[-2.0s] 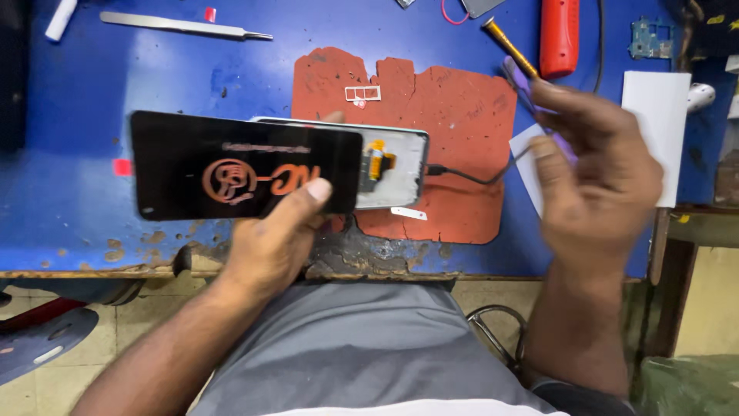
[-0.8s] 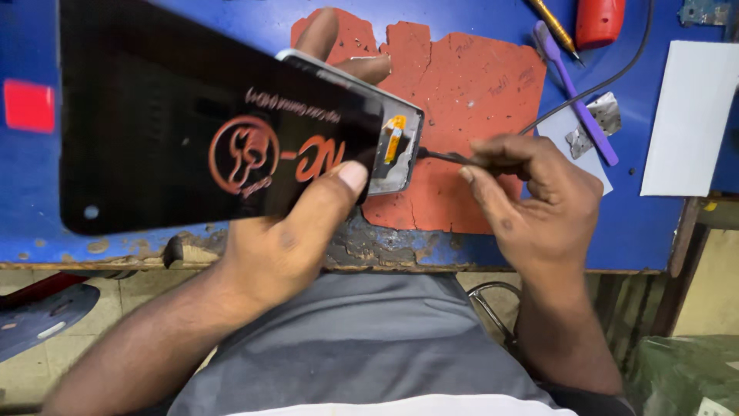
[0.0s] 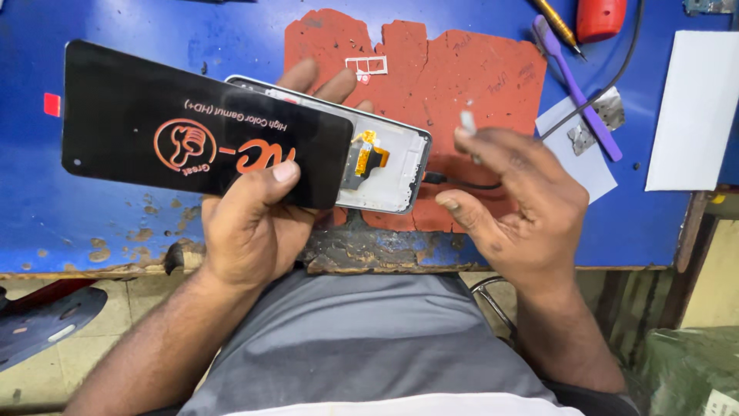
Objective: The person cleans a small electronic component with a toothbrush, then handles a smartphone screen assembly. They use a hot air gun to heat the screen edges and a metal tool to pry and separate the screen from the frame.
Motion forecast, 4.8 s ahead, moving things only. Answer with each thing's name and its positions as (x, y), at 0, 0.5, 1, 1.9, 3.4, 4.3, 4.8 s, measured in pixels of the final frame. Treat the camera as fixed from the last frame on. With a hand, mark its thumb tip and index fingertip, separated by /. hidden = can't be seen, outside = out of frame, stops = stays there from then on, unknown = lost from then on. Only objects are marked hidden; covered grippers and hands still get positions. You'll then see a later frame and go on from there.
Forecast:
opened smartphone with attached black screen: (263, 139) (286, 146) (302, 160) (290, 145) stops
red electric tool with thin metal rod: (602, 14) (602, 14) (602, 14) (602, 14) (650, 97) (464, 237) (458, 237)
small thin metal blade: (469, 127) (458, 117) (442, 113) (528, 155) (466, 203) stops
left hand: (288, 166)/(307, 72) (307, 174)/(346, 127) (273, 184)/(311, 163) (365, 214)/(382, 148) (374, 196)/(378, 112) (378, 193)/(390, 126) (375, 194)/(390, 127)
right hand: (446, 186)/(468, 142) (399, 230)/(452, 123) (395, 220)/(431, 111) (526, 162)/(553, 150) (595, 135)/(677, 81) (437, 268)/(479, 238) (432, 267)/(479, 236)

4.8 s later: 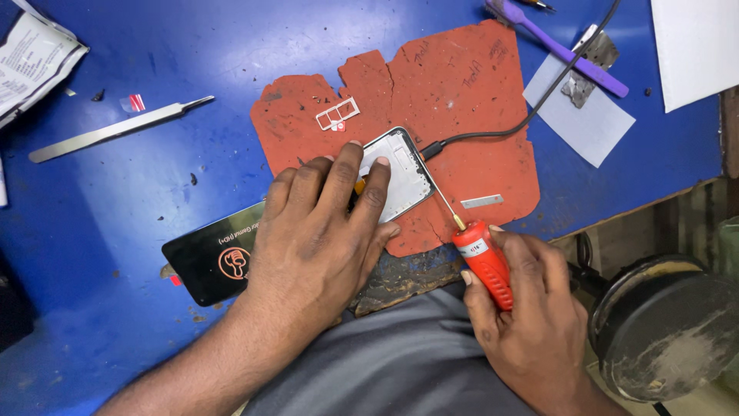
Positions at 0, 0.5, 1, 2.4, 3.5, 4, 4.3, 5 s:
red electric tool with thin metal rod: (486, 263) (487, 262) (491, 254) (501, 275) (483, 268) (478, 256) (481, 261) (506, 301)
small thin metal blade: (482, 201) (482, 201) (482, 201) (466, 224) (454, 215) (449, 205) (449, 210) (470, 247)
right hand: (471, 274)/(507, 231) (473, 272)/(503, 226) (478, 264)/(505, 215) (488, 280)/(515, 237) (473, 269)/(504, 225) (470, 261)/(499, 211) (474, 265)/(501, 217) (495, 300)/(531, 255)

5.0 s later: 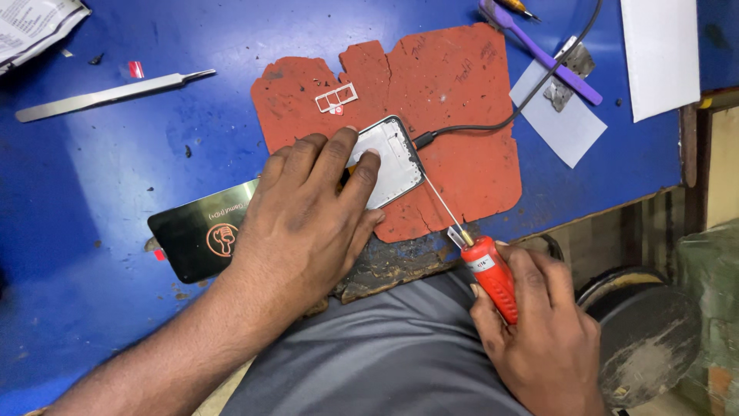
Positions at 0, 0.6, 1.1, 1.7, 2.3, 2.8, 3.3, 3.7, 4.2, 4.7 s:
opened smartphone with attached black screen: (288, 199) (280, 205) (282, 198) (281, 200) (268, 197) (267, 196) (269, 192) (268, 190) (278, 193) (285, 194)
red electric tool with thin metal rod: (493, 277) (555, 209) (563, 192) (564, 114) (509, 69) (462, 77) (475, 72) (493, 71) outside outside
small thin metal blade: (456, 238) (498, 199) hidden hidden (466, 138) (438, 135) (443, 136) (454, 136) outside hidden
left hand: (374, 218)/(368, 155) (361, 226)/(389, 159) (359, 217)/(391, 161) (334, 221)/(392, 161) (355, 209)/(392, 153) (361, 206)/(390, 137) (362, 207)/(394, 141) (358, 207)/(390, 140) (365, 228)/(384, 143) (366, 236)/(386, 143)
right hand: (479, 289)/(514, 245) (548, 227)/(561, 189) (569, 216)/(541, 187) (586, 136)/(538, 131) (540, 102)/(481, 113) (490, 95)/(438, 114) (501, 76)/(450, 107) (526, 87)/(471, 92) (599, 13)/outside (544, 48)/(564, 9)

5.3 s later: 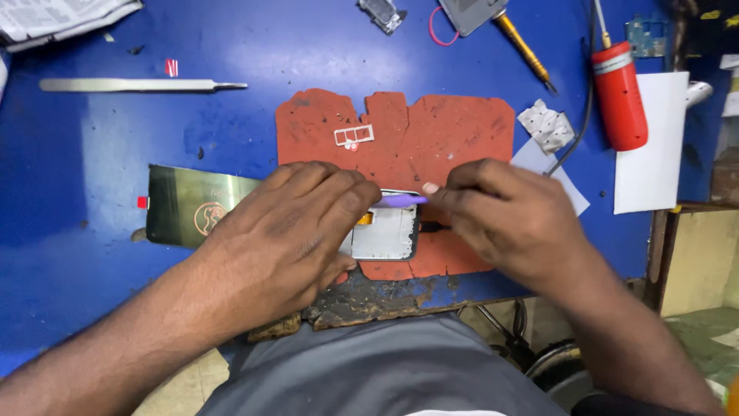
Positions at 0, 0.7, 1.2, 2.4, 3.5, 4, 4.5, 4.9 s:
purple toothbrush: (445, 200) (469, 240) (412, 258) (489, 233) (578, 133) (529, 141) (458, 169) (509, 123)
left hand: (346, 270)/(374, 192) (343, 266)/(369, 204) (335, 272)/(365, 204) (333, 256)/(365, 206) (358, 271)/(370, 198) (366, 238)/(361, 202) (336, 240)/(321, 237) (113, 51)/(98, 73)
right hand: (442, 211)/(441, 197) (459, 249)/(459, 235) (420, 280)/(411, 261) (482, 247)/(474, 237) (591, 109)/(592, 78) (526, 156)/(538, 113) (447, 211)/(464, 154) (501, 142)/(513, 116)

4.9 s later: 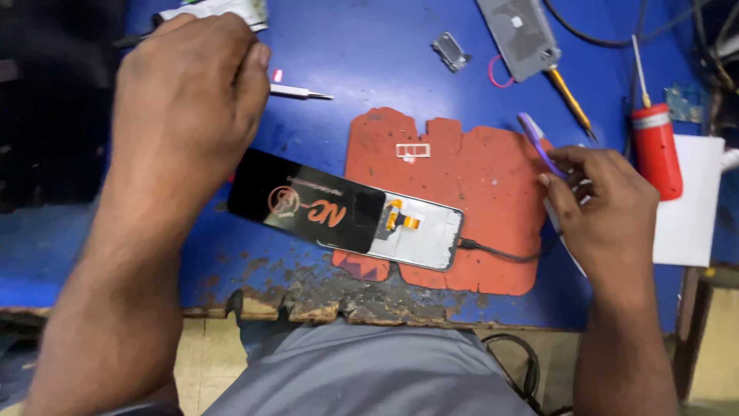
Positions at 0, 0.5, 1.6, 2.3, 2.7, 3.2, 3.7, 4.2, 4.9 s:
purple toothbrush: (552, 159) (538, 177) stops
red electric tool with thin metal rod: (656, 150) (656, 150) (656, 150) (671, 145) (666, 148) (661, 154) stops
small thin metal blade: hidden hidden hidden (639, 120) (652, 127) hidden hidden hidden (538, 216)
small white paper slip: (580, 225) (580, 225) (706, 244) (619, 226) stops
left hand: (258, 54)/(242, 69) (214, 74)/(244, 69) (265, 87)/(271, 93) (283, 106)/(301, 100) (320, 106)/(326, 103) (337, 108)/(345, 92) (449, 276)/(456, 247) (413, 290)/(415, 271) (388, 231)/(398, 178)
right hand: (543, 175)/(556, 153) (593, 182)/(611, 156) (701, 269)/outside (670, 162)/(697, 125) (659, 157)/(688, 122) (684, 114)/(696, 106) (481, 269)/(491, 260) (494, 273)/(499, 266) (547, 224)/(541, 208)

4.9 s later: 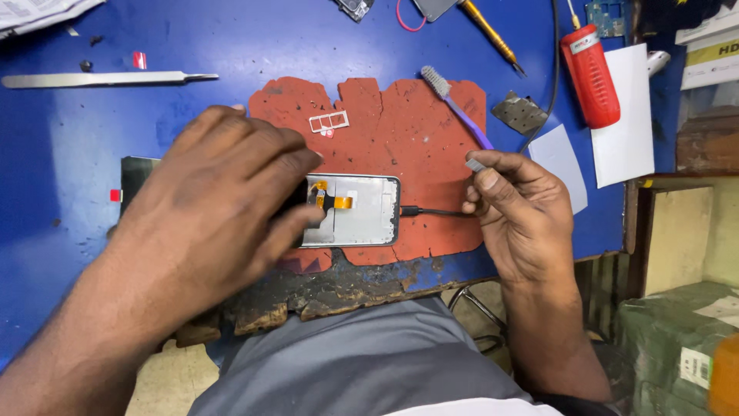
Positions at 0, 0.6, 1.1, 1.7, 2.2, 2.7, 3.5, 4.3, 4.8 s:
opened smartphone with attached black screen: (263, 203) (254, 202) (248, 203) (245, 203) (244, 204) (242, 204) (237, 205) stops
small thin metal blade: (476, 166) (408, 190) (409, 172) (409, 168) (408, 170) (403, 181) (405, 184) hidden hidden
left hand: (311, 220)/(309, 158) (321, 250)/(323, 169) (309, 216)/(314, 168) (311, 219)/(307, 193) (314, 219)/(306, 196) (315, 215)/(304, 204) (319, 223)/(309, 199) (318, 218)/(307, 192) (317, 225)/(308, 192)
right hand: (486, 173)/(479, 158) (423, 191)/(422, 183) (425, 171)/(421, 161) (424, 167)/(422, 164) (421, 169)/(418, 163) (416, 181)/(406, 172) (420, 182)/(408, 173) (419, 202)/(409, 192) (420, 212)/(412, 202)

